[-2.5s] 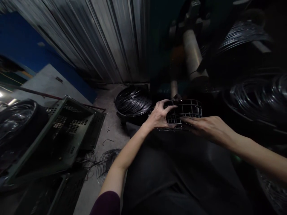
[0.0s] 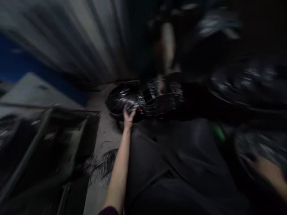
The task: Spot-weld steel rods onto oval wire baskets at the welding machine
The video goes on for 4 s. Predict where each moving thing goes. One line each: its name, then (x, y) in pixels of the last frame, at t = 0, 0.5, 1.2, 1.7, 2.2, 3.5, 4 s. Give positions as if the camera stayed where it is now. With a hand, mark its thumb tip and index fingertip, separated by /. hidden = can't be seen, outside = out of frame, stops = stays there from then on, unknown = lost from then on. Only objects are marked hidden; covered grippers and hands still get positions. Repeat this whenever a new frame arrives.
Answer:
oval wire basket: (161, 99) (155, 92) (157, 92) (162, 102) (167, 115) (168, 106) (168, 104)
left hand: (133, 110)/(126, 106) (142, 110)/(130, 95) (148, 106)/(137, 84) unknown

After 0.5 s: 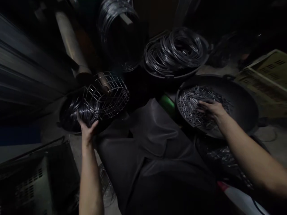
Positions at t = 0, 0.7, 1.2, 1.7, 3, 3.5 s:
oval wire basket: (106, 96) (107, 95) (114, 104) (123, 115) (117, 107) (115, 106)
left hand: (100, 120)/(80, 111) (104, 113)/(80, 96) unknown
right hand: (199, 101)/(199, 102) (184, 101)/(187, 100) unknown

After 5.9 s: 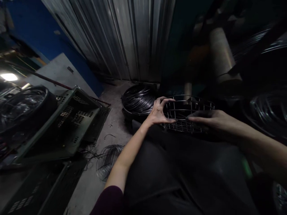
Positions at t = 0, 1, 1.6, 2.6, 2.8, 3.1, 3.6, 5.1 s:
oval wire basket: (186, 114) (196, 118) (195, 116) (198, 118) (198, 119) (196, 120) (197, 115) (193, 102)
left hand: (176, 122)/(173, 101) (188, 127)/(192, 107) (188, 120)/(190, 101) (189, 123)/(190, 104) (190, 122)/(190, 103) (190, 122)/(190, 103) (189, 114)/(189, 97) (179, 110)/(171, 87)
right hand: (188, 115)/(189, 120) (204, 126)/(194, 120) (204, 120)/(192, 114) (205, 123)/(194, 117) (204, 121)/(196, 117) (204, 121)/(195, 117) (202, 113)/(197, 109) (279, 196)/(286, 200)

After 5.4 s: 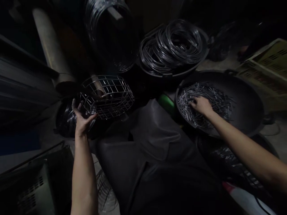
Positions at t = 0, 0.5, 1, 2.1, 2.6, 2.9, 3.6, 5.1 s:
oval wire basket: (107, 97) (103, 114) (113, 117) (106, 114) (111, 115) (108, 111) (104, 109) (105, 111)
left hand: (99, 115)/(76, 99) (99, 125)/(73, 111) (118, 129)/(107, 114) (114, 123)/(102, 110) (111, 120)/(97, 108) (107, 112)/(93, 103) (100, 107)/(83, 97) (104, 122)/(80, 109)
right hand: (188, 101)/(191, 98) (124, 97)/(126, 94) unknown

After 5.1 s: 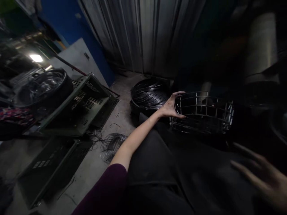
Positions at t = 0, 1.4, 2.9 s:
oval wire basket: (202, 113) (202, 123) (202, 112)
left hand: (186, 117)/(185, 92) (198, 133)/(205, 114) (203, 111)/(209, 92)

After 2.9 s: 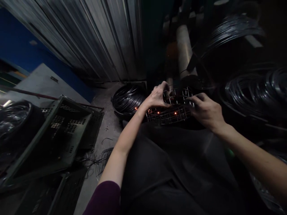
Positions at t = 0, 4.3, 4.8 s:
oval wire basket: (170, 107) (175, 146) (174, 146)
left hand: (171, 106)/(169, 90) (144, 123)/(149, 117) (146, 127)/(148, 123)

